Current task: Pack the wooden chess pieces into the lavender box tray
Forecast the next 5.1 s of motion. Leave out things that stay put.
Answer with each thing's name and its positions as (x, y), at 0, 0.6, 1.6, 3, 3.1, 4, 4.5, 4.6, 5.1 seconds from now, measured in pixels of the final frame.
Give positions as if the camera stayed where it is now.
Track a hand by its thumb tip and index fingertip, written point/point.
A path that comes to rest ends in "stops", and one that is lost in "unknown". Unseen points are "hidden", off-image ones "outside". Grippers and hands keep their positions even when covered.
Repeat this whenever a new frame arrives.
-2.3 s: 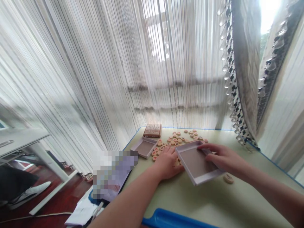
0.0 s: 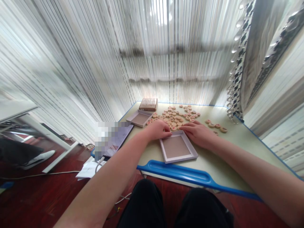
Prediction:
left hand: (172, 134)/(169, 135) (177, 120)/(175, 121) (173, 123)/(173, 125) (173, 122)/(171, 123) (173, 122)/(170, 122) (172, 121)/(175, 122) (167, 119)/(171, 119) (165, 120)/(168, 121) (167, 124)/(167, 124)
right hand: (184, 131)/(179, 129) (186, 127)/(183, 127) (190, 127)/(186, 130) (188, 127)/(180, 126) (188, 125)/(180, 124) (186, 127)/(179, 124) (182, 128)/(180, 128) (182, 128)/(180, 129) (184, 125)/(184, 122)

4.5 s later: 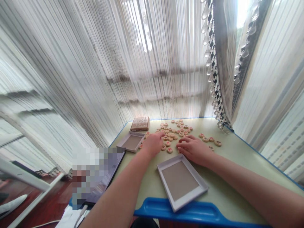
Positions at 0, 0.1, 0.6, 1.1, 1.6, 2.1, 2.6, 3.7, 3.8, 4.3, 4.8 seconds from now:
left hand: (161, 140)/(166, 138) (160, 141)/(163, 142) (163, 145)/(163, 145) (165, 142)/(166, 141) (162, 141)/(163, 142) (160, 139)/(162, 137) (161, 148)/(160, 151) (157, 142)/(157, 147) (157, 140)/(157, 144) (157, 141)/(159, 144) (157, 140)/(160, 140)
right hand: (179, 148)/(176, 148) (179, 148)/(177, 149) (180, 145)/(180, 141) (176, 143)/(173, 140) (177, 145)/(175, 143) (183, 142)/(182, 142) (185, 139)/(181, 137) (180, 158)/(174, 155) (176, 158)/(169, 147) (171, 155)/(168, 139) (172, 153)/(170, 144)

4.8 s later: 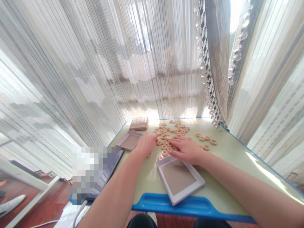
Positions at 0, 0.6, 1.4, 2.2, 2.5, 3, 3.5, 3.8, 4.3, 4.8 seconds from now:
pile of round wooden chess pieces: (172, 133) (170, 134) (170, 135) (169, 137) (168, 137) (177, 136) (177, 137) (177, 136) (177, 137) (173, 138)
left hand: (155, 139)/(157, 139) (149, 139)/(154, 137) (148, 141)/(151, 136) (144, 146)/(150, 141) (150, 144)/(153, 141) (161, 139)/(160, 138) (161, 138)/(158, 136) (161, 139)/(158, 136) (160, 139)/(158, 136) (149, 139)/(154, 137)
right hand: (169, 152)/(167, 143) (171, 148)/(168, 141) (173, 148)/(171, 144) (179, 146)/(174, 145) (177, 147)/(173, 149) (196, 133)/(193, 133) (202, 135)/(198, 134) (208, 137)/(207, 136) (208, 138)/(207, 140) (193, 135)/(191, 130)

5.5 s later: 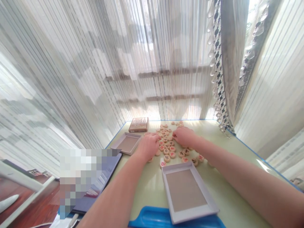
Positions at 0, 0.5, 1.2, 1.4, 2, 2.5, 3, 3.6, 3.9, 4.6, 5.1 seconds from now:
left hand: (156, 140)/(161, 141) (157, 143)/(162, 144) (158, 153)/(163, 148) (159, 152)/(163, 147) (161, 144)/(163, 145) (152, 144)/(155, 142) (156, 142)/(155, 141) (156, 142)/(159, 142) (157, 141)/(160, 141) (151, 137)/(157, 131) (150, 138)/(157, 133)
right hand: (174, 136)/(175, 138) (175, 142)/(176, 141) (171, 139)/(169, 136) (169, 139)/(168, 138) (169, 142)/(167, 140) (168, 139)/(165, 135) (171, 137)/(169, 136) (176, 136)/(169, 132) (170, 138)/(166, 137) (163, 143)/(160, 137) (164, 142)/(163, 141)

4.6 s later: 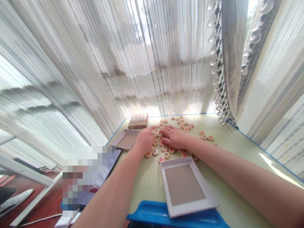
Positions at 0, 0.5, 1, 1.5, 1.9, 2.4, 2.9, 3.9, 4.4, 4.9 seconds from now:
pile of round wooden chess pieces: (172, 141) (171, 142) (171, 142) (173, 144) (173, 144) (173, 144) (169, 143) (172, 143) (172, 143) (180, 140)
left hand: (150, 134)/(156, 127) (148, 134)/(155, 129) (148, 135)/(155, 131) (152, 137)/(157, 132) (154, 138)/(158, 134) (149, 137)/(151, 127) (141, 132)/(146, 125) (142, 137)/(146, 136) (143, 135)/(148, 133) (159, 136)/(159, 129)
right hand: (161, 139)/(158, 133) (162, 138)/(162, 137) (166, 135)/(165, 131) (169, 134)/(168, 129) (168, 132)/(167, 132) (165, 131)/(163, 128) unknown

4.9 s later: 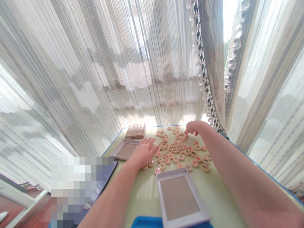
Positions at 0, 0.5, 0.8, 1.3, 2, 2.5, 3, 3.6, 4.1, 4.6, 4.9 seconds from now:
pile of round wooden chess pieces: (177, 150) (176, 151) (176, 152) (173, 151) (176, 153) (175, 150) (175, 149) (172, 149) (170, 151) stops
left hand: (156, 146)/(156, 140) (156, 148)/(157, 140) (156, 144)/(157, 136) (165, 166)/(157, 145) (165, 152)/(160, 142) (164, 152)/(160, 144) (161, 149)/(158, 143) (158, 134)/(160, 133) unknown
right hand: (185, 135)/(186, 132) (170, 139)/(174, 135) (169, 146)/(174, 142) (174, 148)/(172, 137) (172, 147)/(170, 141) (194, 146)/(192, 143) unknown

